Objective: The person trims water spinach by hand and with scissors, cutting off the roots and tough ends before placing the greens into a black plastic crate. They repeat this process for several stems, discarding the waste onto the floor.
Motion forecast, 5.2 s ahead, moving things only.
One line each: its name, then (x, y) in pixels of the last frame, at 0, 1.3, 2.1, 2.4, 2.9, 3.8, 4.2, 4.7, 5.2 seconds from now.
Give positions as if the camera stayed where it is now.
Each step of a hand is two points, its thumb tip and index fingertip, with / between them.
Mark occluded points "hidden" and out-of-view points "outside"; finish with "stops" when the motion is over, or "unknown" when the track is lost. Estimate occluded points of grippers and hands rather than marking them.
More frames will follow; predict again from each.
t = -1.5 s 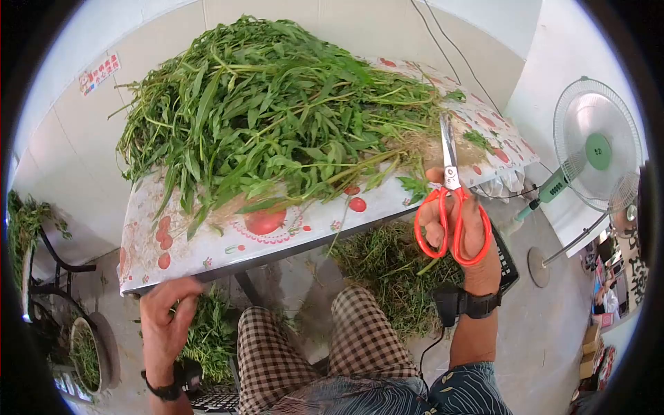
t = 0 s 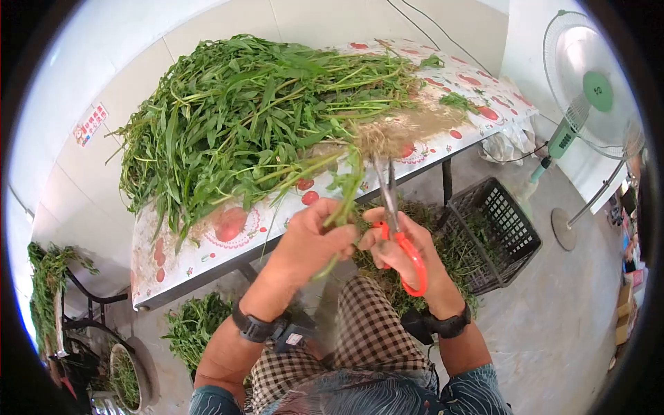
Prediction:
red-handled scissors: (395, 230) (389, 232) (409, 224) (459, 223) (461, 238) (399, 245) (400, 258) (396, 231) (398, 239)
branched water spinach stems: (337, 187) (339, 187) (335, 190) (322, 183) (322, 183) (316, 185) (316, 184) (326, 197) (326, 200)
left hand: (356, 230)/(355, 215) (342, 233)/(348, 234) (335, 216)/(334, 230) (380, 263)/(384, 250) (372, 270)/(368, 261) (291, 200)/(296, 183) (281, 200)/(289, 182) (297, 209)/(308, 195) (301, 210)/(312, 196)
right hand: (373, 243)/(370, 217) (388, 224)/(362, 222) (401, 229)/(387, 225) (487, 220)/(433, 205) (464, 241)/(440, 227) (407, 241)/(377, 242) (396, 258)/(382, 252) (397, 225)/(376, 225) (392, 234)/(383, 248)

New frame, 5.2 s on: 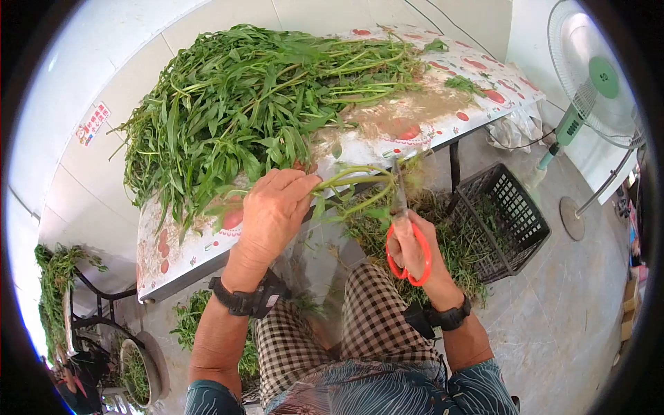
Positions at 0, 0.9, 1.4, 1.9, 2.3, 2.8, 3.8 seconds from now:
red-handled scissors: (405, 223) (466, 231) (412, 267) (376, 288) (407, 260) (358, 288) (375, 280)
branched water spinach stems: (330, 184) (352, 226) (322, 305) (338, 331) (330, 318) (315, 322) (247, 325)
left hand: (304, 195)/(315, 180) (297, 294)/(304, 282) (329, 330)/(334, 318) (332, 336)/(339, 328) (279, 307)/(287, 295) (330, 321)/(329, 298) (236, 307)/(242, 299)
right hand: (399, 218)/(390, 233) (450, 235)/(454, 212) (389, 285)/(391, 257) (355, 308)/(355, 273) (383, 271)/(390, 246) (332, 295)/(338, 270) (366, 273)/(363, 273)

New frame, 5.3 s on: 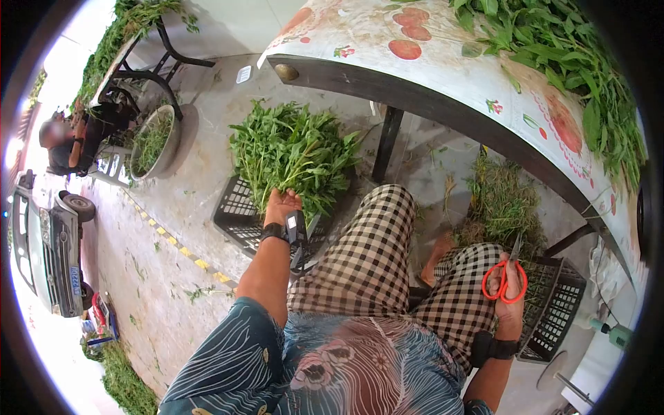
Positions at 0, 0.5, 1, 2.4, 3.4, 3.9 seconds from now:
red-handled scissors: (508, 270) (507, 265) (505, 261) (504, 256) (506, 258) (511, 265)
left hand: (273, 188)/(287, 192) (277, 193)/(287, 192) (288, 191)/(297, 187) (327, 180)/(326, 179) (329, 176)/(331, 175) (283, 141)/(296, 148)
right hand: (514, 260)/(503, 254) (510, 255)/(500, 250) (509, 254)/(499, 249) (507, 247)/(497, 245) (510, 249)/(501, 246) (515, 256)/(504, 251)

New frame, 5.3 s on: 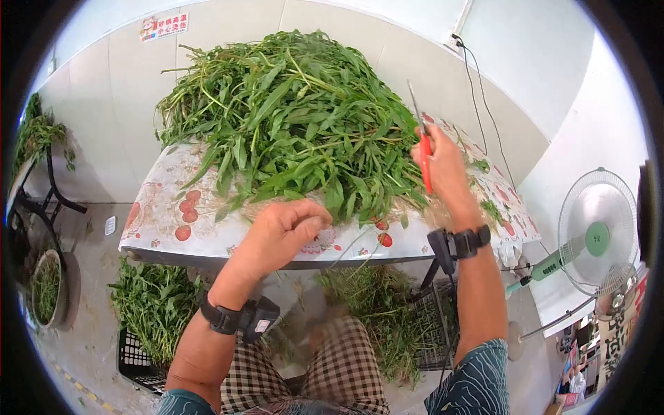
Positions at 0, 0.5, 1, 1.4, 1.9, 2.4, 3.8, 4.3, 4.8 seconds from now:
red-handled scissors: (423, 140) (383, 127) (458, 53) (301, 115) (394, 208) (441, 300) (427, 321) (435, 325) (407, 346)
long leafy water spinach stem: (348, 99) (348, 99) (419, 8) (249, 95) (275, 186) (309, 203) (315, 242) (304, 229) (261, 178)
left hand: (320, 221)/(324, 223) (318, 218)/(322, 220) (319, 216)/(322, 221) (317, 211)/(314, 187) (262, 178)/(277, 178) (282, 194)/(293, 198) (326, 238)/(325, 248) (319, 233)/(322, 237) (220, 182)/(230, 176)
right hand: (415, 147)/(421, 134) (390, 134)/(387, 118) (442, 63)/(445, 34) (288, 129)/(283, 88) (366, 207)/(369, 176) (444, 303)/(429, 274) (424, 318)/(407, 313) (443, 321)/(420, 308) (415, 357)/(380, 329)

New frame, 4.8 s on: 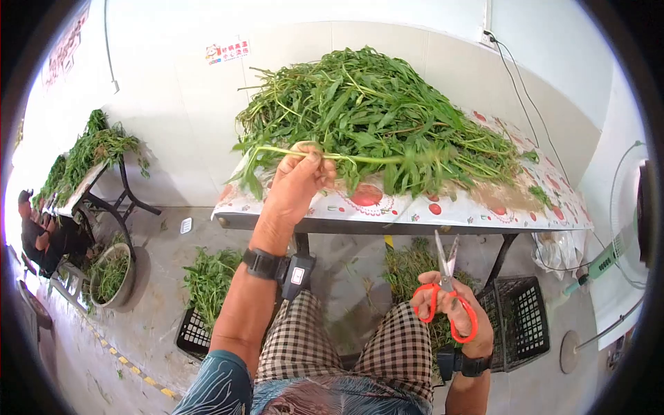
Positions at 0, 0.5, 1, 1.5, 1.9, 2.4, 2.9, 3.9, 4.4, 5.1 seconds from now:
red-handled scissors: (446, 289) (387, 265) (362, 231) (376, 217) (355, 221) (357, 219) (371, 228) (488, 95) (356, 108) (495, 161)
long leafy water spinach stem: (332, 157) (325, 176) (312, 175) (307, 170) (295, 178) (298, 180) (281, 180) (261, 183) (258, 191) (260, 159)
thick cut water spinach stalk: hidden hidden hidden hidden hidden hidden hidden (427, 122) (322, 144) (301, 137)
left hand: (304, 150)/(310, 147) (329, 174)/(325, 175) (326, 177)/(328, 177) (290, 162)/(303, 164) (312, 177)/(319, 178) (313, 178)/(319, 179) (313, 177)/(318, 173) (317, 171)/(326, 178) (326, 187)/(338, 180) (314, 164)/(315, 170)
right hand: (449, 291)/(425, 279) (380, 262)/(366, 261) (352, 220)/(345, 233) (376, 202)/(353, 215) (353, 208)/(339, 226) (355, 208)/(340, 225) (353, 235)/(359, 233) (448, 92)/(463, 70) (332, 120)/(339, 99) (486, 160)/(493, 151)

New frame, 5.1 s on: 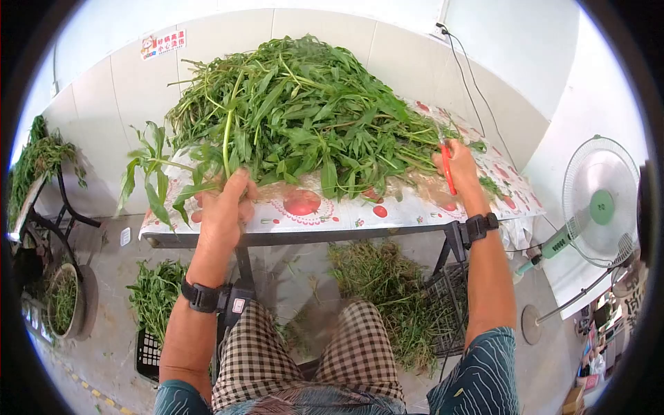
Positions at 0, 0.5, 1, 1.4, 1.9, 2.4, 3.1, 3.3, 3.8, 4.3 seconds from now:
red-handled scissors: (445, 156) (420, 155) (460, 141) (437, 172) (499, 129) (549, 112) (534, 112) (576, 118) (552, 85) (526, 55)
thick cut water spinach stalk: (227, 140) (241, 136) (239, 139) (242, 138) (243, 136) (241, 140) (234, 141) (237, 143) (241, 142) (230, 143)
curved leafy water spinach stem: hidden hidden (411, 154) (411, 154) (432, 114) (446, 86) (449, 95) (458, 69) (456, 67) (420, 37)
left hand: (242, 171)/(244, 178) (247, 171)/(255, 192) (249, 177)/(252, 185) (251, 175)/(256, 193) (251, 174)/(256, 187) (250, 177)/(254, 185) (250, 179)/(259, 194) (252, 181)/(259, 193) (253, 176)/(263, 190) (247, 176)/(258, 184)
right hand: (436, 155)/(443, 145) (428, 159)/(423, 146) (454, 152)/(451, 132) (442, 177)/(439, 164) (489, 128)/(490, 106) (533, 106)/(539, 95) (521, 114)/(528, 100) (558, 99)/(559, 89) (536, 80)/(538, 68) (504, 46)/(505, 39)

